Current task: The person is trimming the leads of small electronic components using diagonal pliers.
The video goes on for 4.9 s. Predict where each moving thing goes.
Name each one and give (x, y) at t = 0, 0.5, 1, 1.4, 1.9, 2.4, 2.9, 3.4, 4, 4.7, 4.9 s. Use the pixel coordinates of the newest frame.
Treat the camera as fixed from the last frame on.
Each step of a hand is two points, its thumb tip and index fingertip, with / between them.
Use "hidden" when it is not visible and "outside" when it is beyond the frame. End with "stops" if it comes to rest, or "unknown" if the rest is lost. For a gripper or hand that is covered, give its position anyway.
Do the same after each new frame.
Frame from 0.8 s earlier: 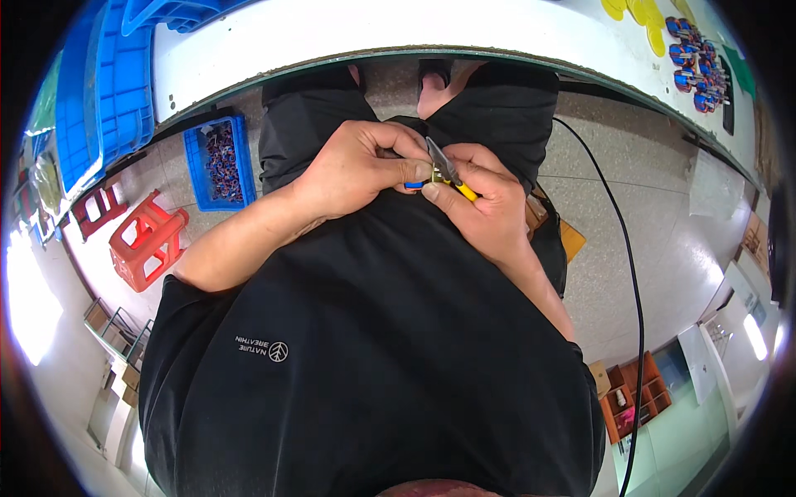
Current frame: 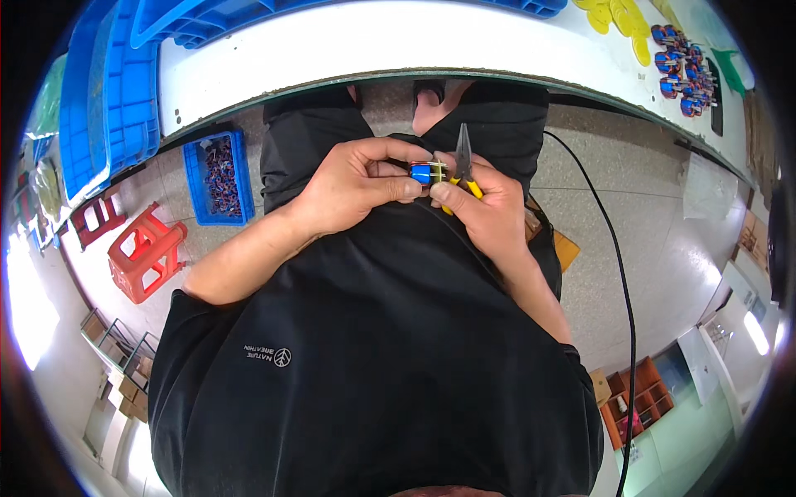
blue copper-wound inductor with yellow base: (427, 173) (424, 163) (358, 77) (364, 67) (357, 76) (343, 69) (377, 96) (383, 105) (379, 85) (418, 113) (417, 105)
yellow-handled pliers: (464, 170) (462, 163) (459, 111) (429, 79) (429, 78) (460, 94) (456, 100) (468, 115) (468, 101) (467, 139) (469, 135)
left hand: (419, 188)/(428, 167) (412, 184)/(421, 146) (376, 93)/(359, 31) (369, 73)/(372, 31) (361, 92)/(369, 56) (360, 93)/(365, 52) (398, 130)/(395, 72) (401, 143)/(385, 79) (368, 123)/(371, 51) (402, 142)/(404, 70) (401, 129)/(401, 67)
right hand: (433, 194)/(435, 173) (432, 183)/(434, 155) (458, 129)/(450, 98) (441, 100)/(439, 66) (438, 105)/(432, 83) (465, 105)/(456, 86) (416, 113)/(417, 81) (418, 120)/(421, 94) (434, 108)/(444, 75) (418, 138)/(437, 94) (422, 138)/(439, 89)

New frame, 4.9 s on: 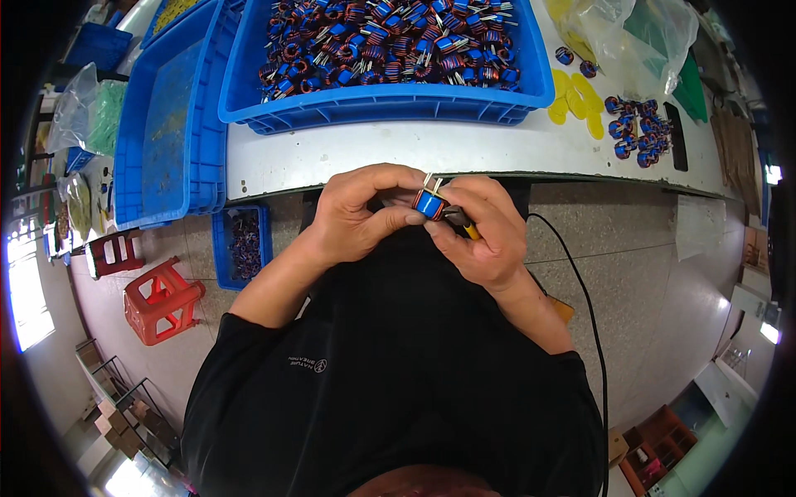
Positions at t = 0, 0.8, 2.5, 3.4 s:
blue copper-wound inductor with yellow base: (429, 203) (418, 186) (422, 204) (420, 201)
yellow-handled pliers: (460, 220) (463, 190) (455, 206) (456, 208)
left hand: (419, 218)/(420, 179) (415, 204)/(419, 158) (417, 203)/(433, 193) (414, 197)/(425, 191)
right hand: (432, 223)/(442, 193) (459, 199)/(462, 175) (456, 215)/(457, 197) (464, 219)/(463, 202)

